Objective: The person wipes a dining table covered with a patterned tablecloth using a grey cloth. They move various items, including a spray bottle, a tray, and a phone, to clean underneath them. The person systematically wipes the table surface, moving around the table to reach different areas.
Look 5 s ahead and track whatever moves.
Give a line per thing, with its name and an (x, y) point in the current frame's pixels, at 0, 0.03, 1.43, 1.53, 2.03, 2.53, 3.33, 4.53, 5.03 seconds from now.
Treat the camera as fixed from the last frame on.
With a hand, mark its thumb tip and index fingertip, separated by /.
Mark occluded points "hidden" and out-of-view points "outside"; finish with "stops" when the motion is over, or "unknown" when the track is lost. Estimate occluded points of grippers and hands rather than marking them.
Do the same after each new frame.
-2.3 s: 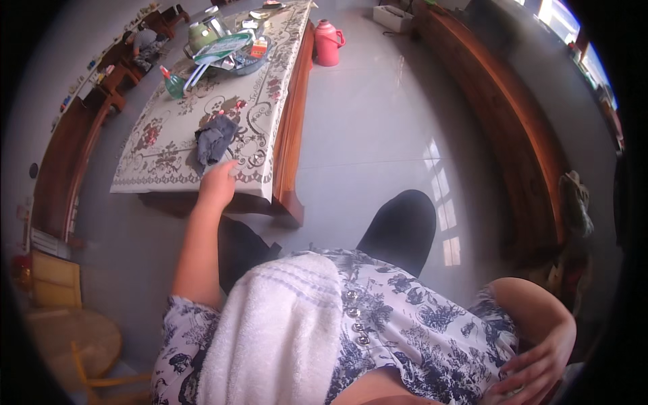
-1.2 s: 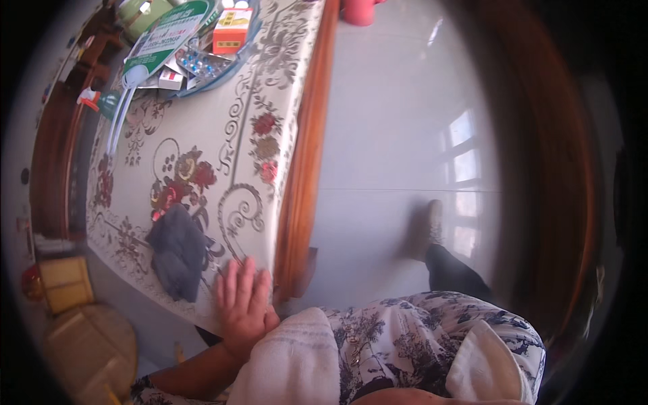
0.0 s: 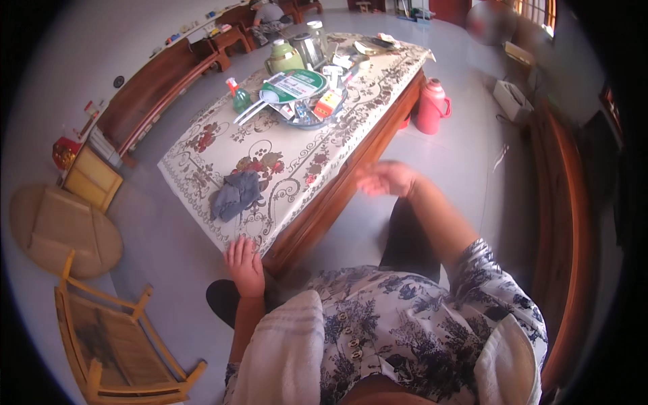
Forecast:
blue tray of medicines: (312, 107) (312, 107) (279, 139) (268, 139) (235, 143) (212, 149) (214, 150) (214, 150) (220, 148)
green plastic hand fan: (294, 87) (294, 87) (294, 87) (294, 87) (294, 87) (294, 87) (218, 117) (326, 130) (288, 143)
left hand: (258, 254)/(251, 241) (258, 254)/(251, 241) (225, 246)/(236, 239) (223, 244)/(235, 238) (223, 245)/(236, 237) (219, 249)/(234, 241) (220, 253)/(234, 247) (216, 173)/(226, 178) (215, 166)/(219, 165)
right hand: (366, 169)/(358, 180) (369, 157)/(360, 166) (310, 141)/(307, 146) (300, 141)/(297, 147) (256, 149)/(255, 155) (228, 157)/(232, 163) (215, 125)/(211, 118) (350, 102)/(348, 98) (315, 123)/(316, 125)

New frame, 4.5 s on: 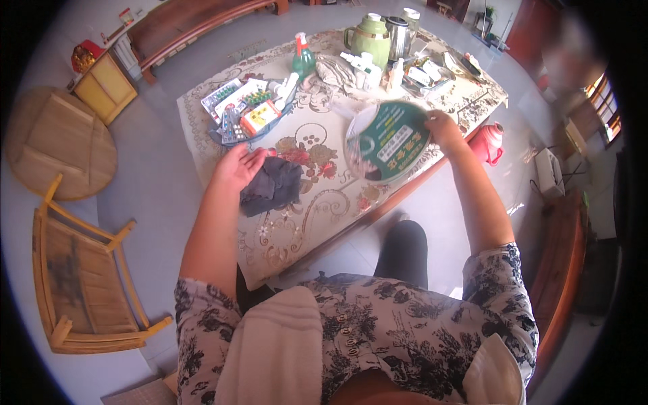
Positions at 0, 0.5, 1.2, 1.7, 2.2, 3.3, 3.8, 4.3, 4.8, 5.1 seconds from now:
grey cloth: (271, 185) (271, 185) (271, 185) (279, 151) (400, 130) (289, 179) (295, 208) (308, 157) (309, 149) (370, 108)
blue tray of medicines: (250, 113) (256, 110) (244, 96) stops
green plastic hand fan: (388, 141) (339, 135) (270, 112) stops
left hand: (244, 141)/(253, 149) (243, 129)/(248, 128) (232, 116)/(239, 120) (184, 243)/(187, 239) (234, 257)/(246, 248) (272, 274)/(267, 261) (270, 277)/(268, 265) (276, 272)/(275, 262) stops
right hand: (425, 122)/(424, 116) (375, 122)/(374, 125) (339, 115)/(339, 116) (271, 175)/(267, 164) (391, 139)/(391, 129) (275, 199)/(269, 192) (270, 242)/(269, 234) (346, 160)/(345, 137) (281, 175)/(277, 164) (375, 74)/(374, 73)

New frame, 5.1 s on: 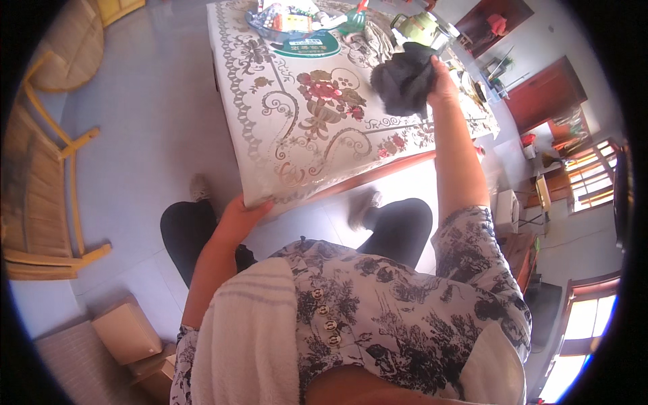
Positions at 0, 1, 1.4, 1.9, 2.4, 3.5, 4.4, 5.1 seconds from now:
grey cloth: (404, 80) (337, 115) (344, 112) (341, 102) (319, 119) (390, 116) (378, 121) (414, 129)
left hand: (270, 204)/(269, 193) (266, 206)/(262, 193) (268, 212)/(268, 201) (269, 214)/(270, 201) (274, 214)/(276, 202) (263, 219)/(263, 204) (282, 190)/(261, 144) (273, 195)/(251, 145)
right hand: (424, 56)/(421, 55) (300, 117)/(299, 107) (303, 126)/(301, 119) (304, 85)/(303, 80) (275, 104)/(277, 98) (379, 91)/(386, 91) (365, 101)/(380, 88) (402, 106)/(409, 99)

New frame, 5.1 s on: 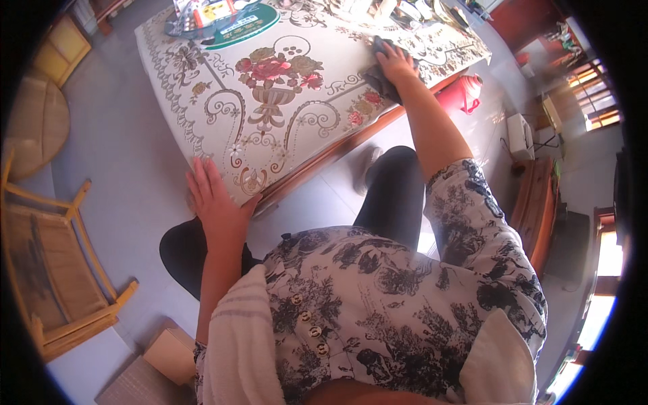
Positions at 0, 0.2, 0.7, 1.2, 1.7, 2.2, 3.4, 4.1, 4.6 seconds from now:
grey cloth: (389, 73) (300, 91) (386, 66) (248, 144) (301, 90) (366, 88) (263, 139) (252, 84) (407, 67)
left hand: (250, 197)/(207, 160) (253, 195)/(208, 158) (244, 199)/(201, 163) (244, 196)/(204, 159) (247, 194)/(207, 157) (249, 190)/(210, 153) (250, 195)/(208, 164) (251, 201)/(209, 167) (279, 206)/(247, 154)
right hand: (367, 53)/(373, 42) (258, 101)/(252, 87) (380, 47)/(383, 37) (219, 153)/(201, 138) (270, 109)/(259, 88) (342, 88)/(332, 70) (231, 134)/(220, 126) (225, 75)/(224, 70) (393, 38)/(394, 33)

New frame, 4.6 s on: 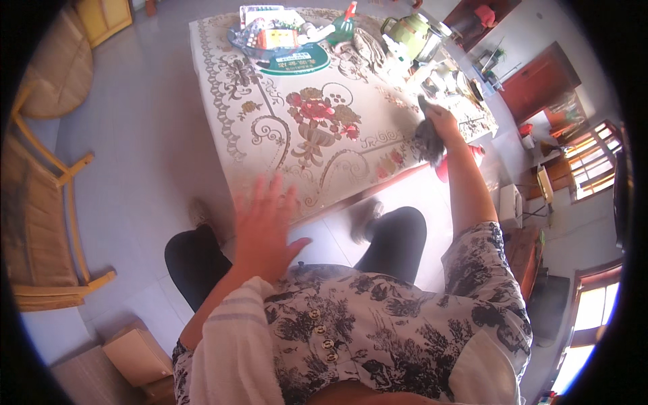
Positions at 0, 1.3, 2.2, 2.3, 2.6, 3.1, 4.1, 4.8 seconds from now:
grey cloth: (429, 137) (443, 236) (368, 248) (370, 249) (420, 213) (283, 145) (426, 203) (358, 259)
left hand: (303, 239)/(290, 184) (262, 207)/(249, 177) (293, 195)/(279, 153) (292, 195)/(278, 153) (295, 198)/(284, 153) (313, 213)/(295, 174) (291, 206)/(292, 160) (294, 203)/(290, 157)
right hand: (425, 108)/(425, 104) (453, 222)/(447, 227) (369, 240)/(371, 241) (369, 240)/(371, 240) (418, 194)/(415, 191) (257, 154)/(249, 138) (433, 174)/(428, 175) (349, 250)/(338, 240)

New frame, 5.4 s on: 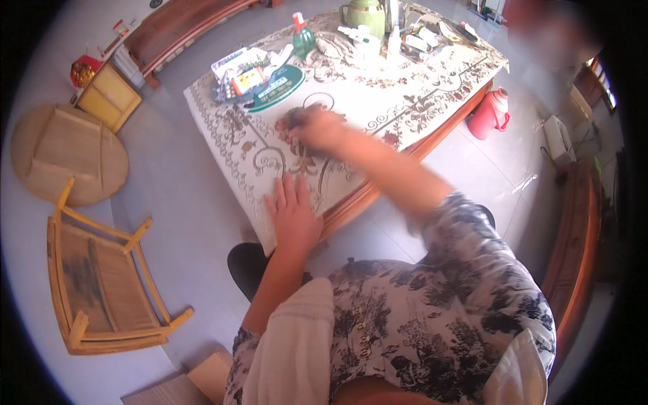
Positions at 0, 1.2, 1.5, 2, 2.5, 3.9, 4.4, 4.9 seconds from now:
grey cloth: (309, 129) (326, 121) (313, 161) (335, 135) (420, 100) (414, 123) (310, 116) (288, 139)
left hand: (319, 212)/(303, 176) (304, 231)/(291, 204) (290, 239)/(283, 217) (276, 247)/(280, 229) (284, 239)/(289, 221) (271, 237)/(276, 220) (281, 250)/(285, 234) (292, 260)/(298, 242)
right hand: (301, 131)/(302, 121) (298, 128)/(299, 117) (302, 169)/(291, 164) (288, 154)/(279, 149) (402, 86)/(397, 84) (401, 114)/(394, 107) (291, 130)/(283, 119) (260, 155)/(264, 149)

